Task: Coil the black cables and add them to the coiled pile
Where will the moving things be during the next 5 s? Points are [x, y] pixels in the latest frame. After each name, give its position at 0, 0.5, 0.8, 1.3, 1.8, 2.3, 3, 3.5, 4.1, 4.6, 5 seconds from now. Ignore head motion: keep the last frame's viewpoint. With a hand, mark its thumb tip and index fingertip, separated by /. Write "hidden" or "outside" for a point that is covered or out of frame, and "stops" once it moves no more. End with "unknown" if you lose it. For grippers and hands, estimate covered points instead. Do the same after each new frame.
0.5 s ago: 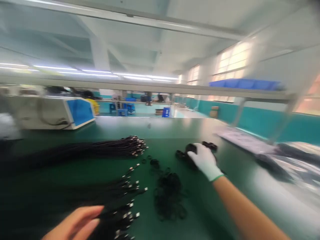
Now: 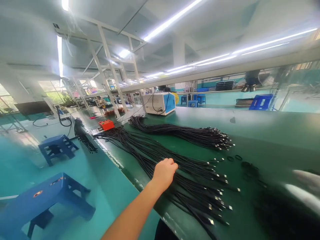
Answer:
black cable: [176, 171] [196, 166] [244, 206] [247, 173] [279, 209] [271, 208] [263, 216] [268, 203] [255, 223] [252, 205] [243, 233]
left hand: [173, 172]/[176, 174] [186, 156]/[193, 158] [238, 197]/[244, 203] [221, 171]/[227, 174] [249, 208]/[248, 213] [224, 179]/[227, 187] [243, 190]/[247, 197] [224, 212]/[227, 219] [235, 194]/[238, 198] [232, 214]/[231, 220] [226, 204]/[228, 208]

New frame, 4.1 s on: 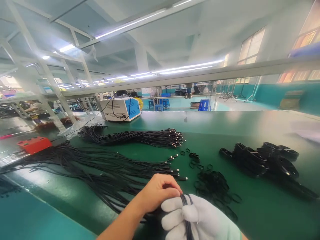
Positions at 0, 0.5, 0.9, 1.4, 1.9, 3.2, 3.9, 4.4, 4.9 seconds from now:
black cable: [186, 212] [187, 196] [180, 226] [190, 191] [179, 211] [178, 213] [185, 228] [183, 233] [181, 226]
left hand: [177, 191]/[180, 194] [176, 211]/[175, 217] [171, 203]/[174, 206] [168, 206]/[173, 209] [177, 207]/[169, 203] [172, 210]/[173, 204] [175, 216]/[186, 209] [177, 218]/[191, 217] [173, 207]/[187, 209]
right hand: [191, 216]/[184, 208] [181, 190]/[174, 184] [177, 226]/[170, 228] [189, 174]/[181, 168] [174, 203]/[167, 206] [172, 226]/outside outside unknown

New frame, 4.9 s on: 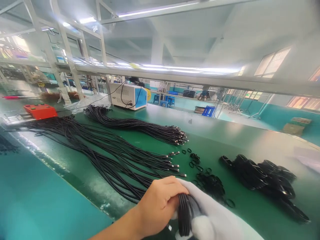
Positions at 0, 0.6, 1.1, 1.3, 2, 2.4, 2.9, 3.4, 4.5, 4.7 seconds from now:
black cable: [186, 213] [188, 199] [185, 198] [190, 194] [232, 173] [208, 174] [211, 187] [205, 184] [203, 189] [210, 189]
small black elastic band: hidden hidden hidden hidden [202, 169] [196, 173] [192, 186] [188, 192] [191, 199] [195, 191]
left hand: [179, 196]/[193, 200] [181, 187]/[183, 182] [178, 189]/[179, 187] [180, 182]/[179, 178] [200, 174]/[200, 174] [196, 174]/[192, 177] [185, 180]/[184, 184] [184, 199]/[190, 187] [180, 194]/[183, 202] [184, 192]/[184, 184]

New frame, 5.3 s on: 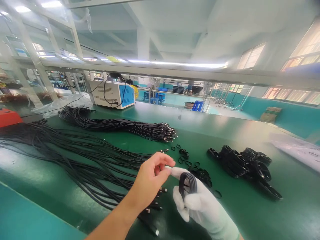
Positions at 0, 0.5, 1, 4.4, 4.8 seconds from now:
black cable: [188, 187] [173, 181] [170, 186] hidden hidden
black cable: hidden hidden hidden [160, 201] [176, 187]
left hand: [173, 175]/[177, 165] [174, 173]/[172, 171] [173, 186]/[169, 189] [156, 197]/[162, 203] [173, 184]/[180, 190]
right hand: [186, 202]/[172, 174] [170, 187]/[171, 169] [171, 192]/[162, 177] [162, 207]/[154, 225] [179, 205]/[156, 217]

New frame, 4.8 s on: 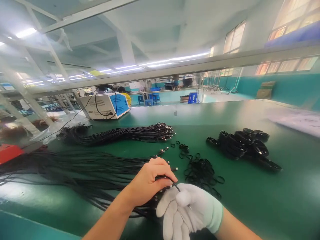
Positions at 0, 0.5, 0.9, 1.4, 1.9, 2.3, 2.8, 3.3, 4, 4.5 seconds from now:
black cable: [174, 184] [210, 159] [201, 175] [187, 188] [185, 189] [183, 189] [178, 201] [184, 180] [170, 209] [180, 181]
left hand: [171, 182]/[178, 186] [159, 175]/[163, 175] unknown
right hand: [179, 200]/[160, 216] [216, 145]/[209, 148] [198, 150]/[189, 153] [185, 181]/[170, 184] [182, 177]/[174, 181] [187, 183]/[171, 180] [173, 199]/[167, 200] [182, 170]/[173, 167] [170, 204]/[160, 199] [177, 167]/[170, 163]

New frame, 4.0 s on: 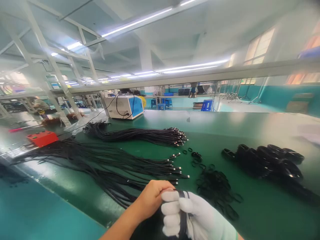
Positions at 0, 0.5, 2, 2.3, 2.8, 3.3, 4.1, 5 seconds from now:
black cable: [183, 212] [194, 187] [185, 215] [188, 218] [187, 232] [188, 220] [188, 201] [187, 197]
left hand: [171, 190]/[176, 196] [177, 204]/[181, 208] [176, 211]/[180, 207] [177, 211]/[187, 206] [184, 221]/[196, 216] [178, 202]/[191, 208] [180, 194]/[183, 186] [186, 219]/[184, 218]
right hand: [186, 205]/[174, 199] [192, 171]/[184, 167] [180, 235]/outside outside/[174, 237] unknown

